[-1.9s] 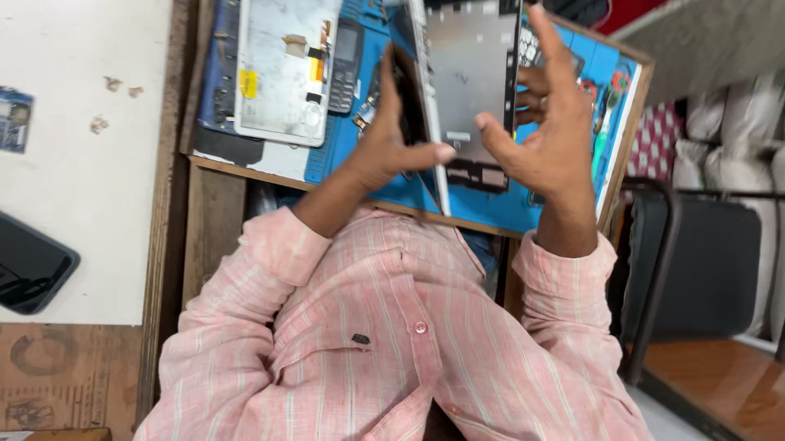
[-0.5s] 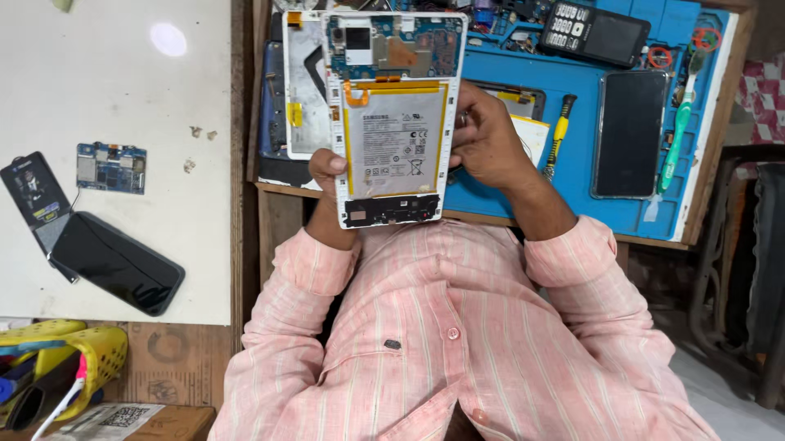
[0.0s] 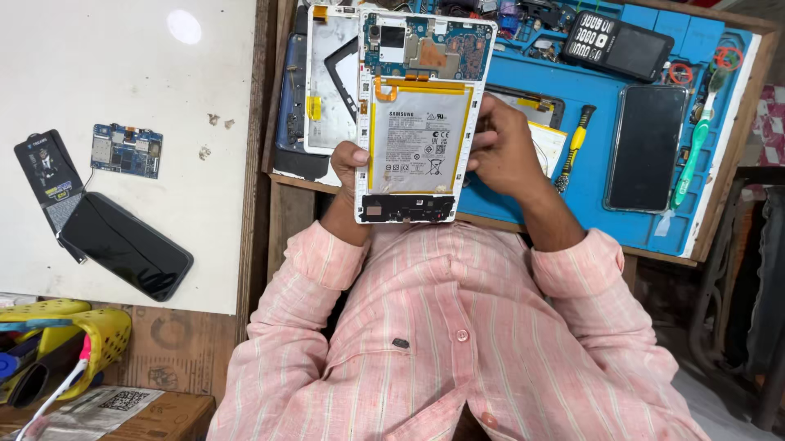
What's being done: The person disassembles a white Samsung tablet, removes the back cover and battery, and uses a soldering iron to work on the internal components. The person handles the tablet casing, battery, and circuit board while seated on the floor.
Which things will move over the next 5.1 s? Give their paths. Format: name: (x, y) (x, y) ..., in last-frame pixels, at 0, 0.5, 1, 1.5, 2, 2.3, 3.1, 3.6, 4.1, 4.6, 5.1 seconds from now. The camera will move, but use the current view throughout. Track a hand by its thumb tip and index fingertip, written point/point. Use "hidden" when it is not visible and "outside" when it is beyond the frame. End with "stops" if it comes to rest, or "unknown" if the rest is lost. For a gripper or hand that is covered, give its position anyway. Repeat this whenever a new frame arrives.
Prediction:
white Samsung tablet with exposed battery: (420, 118) (407, 117) (386, 117) (300, 109) (308, 119) (329, 116) (458, 168) (455, 170) stops
small metal shield plate: hidden (470, 106) (470, 106) (470, 106) (461, 97) (492, 106) (430, 99) (431, 111) (436, 117) (439, 123) (430, 124)
left hand: (350, 158)/(431, 97) (357, 156)/(443, 78) (352, 156)/(394, 89) (254, 152)/(311, 73) (255, 155)/(327, 88) (281, 139)/(350, 74) (417, 193)/(463, 158) (438, 163)/(460, 134) (430, 134)/(456, 137) (449, 155)/(462, 148) (441, 145)/(462, 150)
right hand: (463, 146)/(458, 120) (539, 141)/(542, 110) (600, 142)/(610, 124) (548, 154)/(557, 131) (463, 119)/(459, 102) (516, 113)/(525, 111) (464, 130)/(465, 130) (462, 142)/(469, 141) (469, 141)/(480, 129) (453, 143)/(458, 108) (452, 145)/(453, 115)

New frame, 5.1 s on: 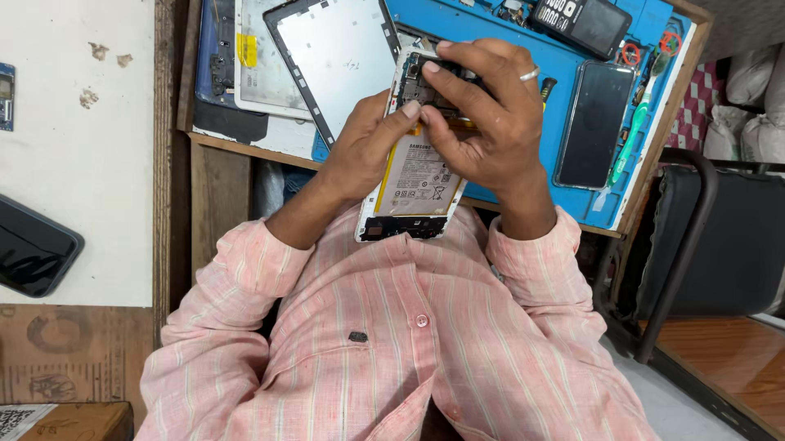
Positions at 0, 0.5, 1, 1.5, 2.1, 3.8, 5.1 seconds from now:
white Samsung tablet with exposed battery: (424, 145) (435, 154) (435, 154) (433, 147) (440, 153) (319, 90) (104, 73)
silver display panel with black frame: (336, 67) (336, 67) (336, 67) (336, 67) (336, 67) (336, 67) (491, 52)
small metal shield plate: (426, 86) (451, 97) (450, 98) (432, 86) (438, 86) (263, 26) hidden
left hand: (411, 107)/(433, 115) (430, 118)/(434, 132) (426, 118)/(439, 125) (422, 104)/(419, 132) (427, 104)/(436, 102) (284, 49)/(281, 34) outside/(26, 45)
right hand: (424, 109)/(432, 73) (428, 100)/(458, 47) (423, 93)/(439, 59) (454, 75)/(456, 44) (462, 114)/(482, 57) (515, 123)/(547, 84) (459, 143)/(511, 48)

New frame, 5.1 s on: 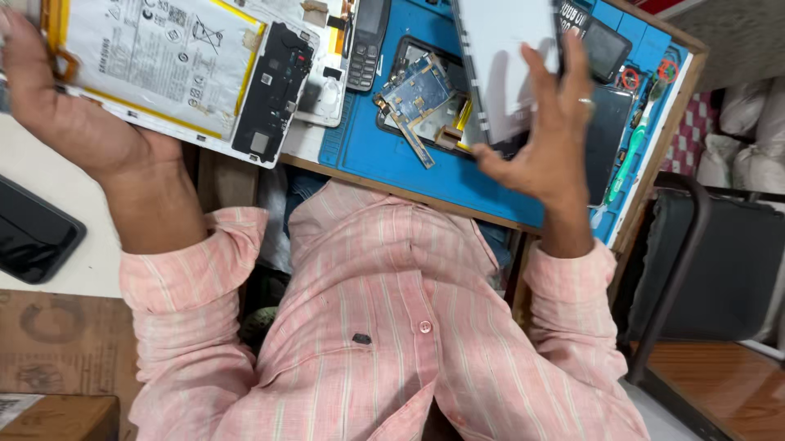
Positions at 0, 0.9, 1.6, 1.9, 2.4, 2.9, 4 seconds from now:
white Samsung tablet with exposed battery: (135, 55) (63, 63) (135, 66) (143, 77) hidden hidden (211, 77)
silver display panel with black frame: (509, 55) (311, 51) (360, 63) stops
black tablet with yellow-edged battery and blue board: (435, 104) (435, 104) (468, 106) (508, 89) (636, 100) (583, 78) (372, 51)
left hand: (13, 34)/(64, 23) outside/(15, 5) (71, 85)/(119, 33) (81, 121)/(118, 54) unknown
right hand: (471, 146)/(527, 55) (294, 103)/(310, 15) (477, 160)/(497, 81) (518, 137)/(555, 75) (617, 153)/(665, 60) (573, 135)/(620, 40) (397, 120)/(446, 40)

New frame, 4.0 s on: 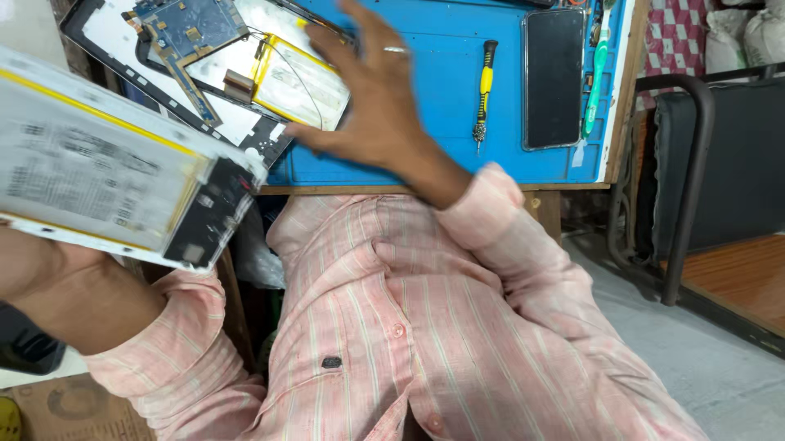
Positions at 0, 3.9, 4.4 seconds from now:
white Samsung tablet with exposed battery: (67, 153) hidden (337, 101)
black tablet with yellow-edged battery and blue board: (251, 64) (231, 39) (231, 39)
right hand: (302, 129)/(320, 31) (411, 62)/outside (483, 81)/(501, 37)

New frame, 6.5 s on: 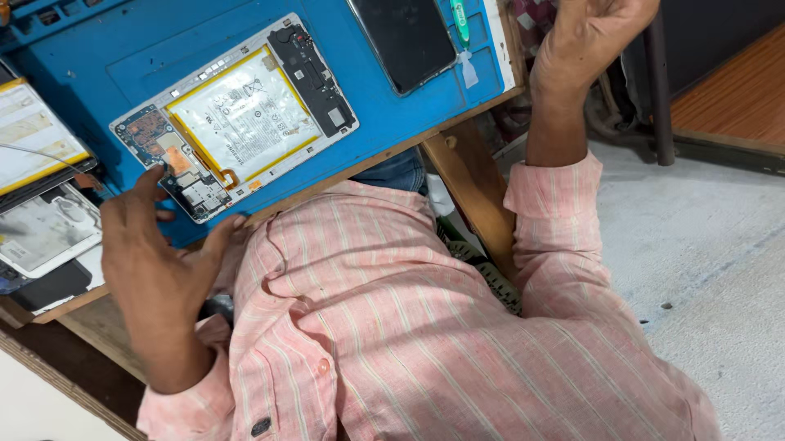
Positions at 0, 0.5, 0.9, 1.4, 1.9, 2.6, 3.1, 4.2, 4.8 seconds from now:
yellow and black screwdriver: hidden (443, 3) (237, 80) (244, 80) (246, 74) (244, 75) (241, 79) (248, 86) (226, 132)
left hand: (232, 223)/(157, 175) (230, 214)/(161, 184) (242, 175)/(188, 144) (229, 161)/(206, 150) (225, 157)/(204, 146) (224, 154)/(205, 144) (227, 155)/(207, 146) (220, 157)/(199, 159) (210, 159)/(190, 153)

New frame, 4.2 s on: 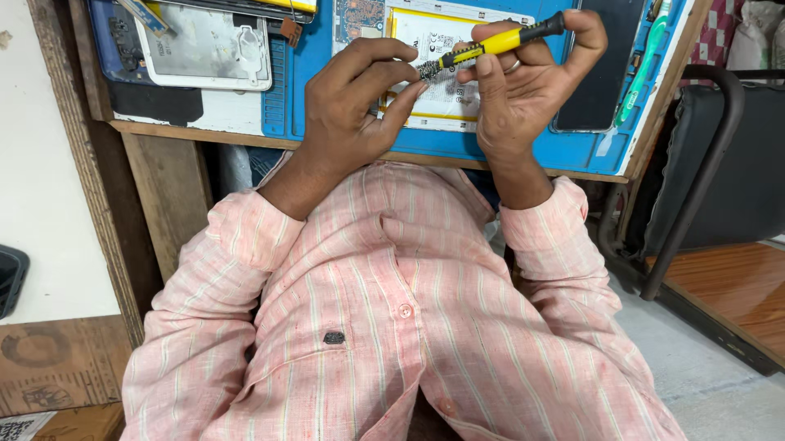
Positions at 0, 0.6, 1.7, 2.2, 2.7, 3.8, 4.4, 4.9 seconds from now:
yellow and black screwdriver: (493, 47) (480, 71) (538, 40) (494, 43) (512, 33) (513, 27) stops
left hand: (422, 85)/(413, 75) (412, 80)/(411, 65) (382, 61)/(386, 50) (385, 59)/(389, 49) (384, 66)/(391, 52) (406, 54)/(408, 40) (409, 54)/(410, 40) (414, 57)/(416, 43)
right hand: (485, 56)/(565, 15) (464, 83)/(540, 74) (514, 46)/(650, 42) (482, 51)/(577, 23) (501, 37)/(608, 5) (508, 36)/(611, 11) (514, 34)/(613, 10) (502, 36)/(612, 4)

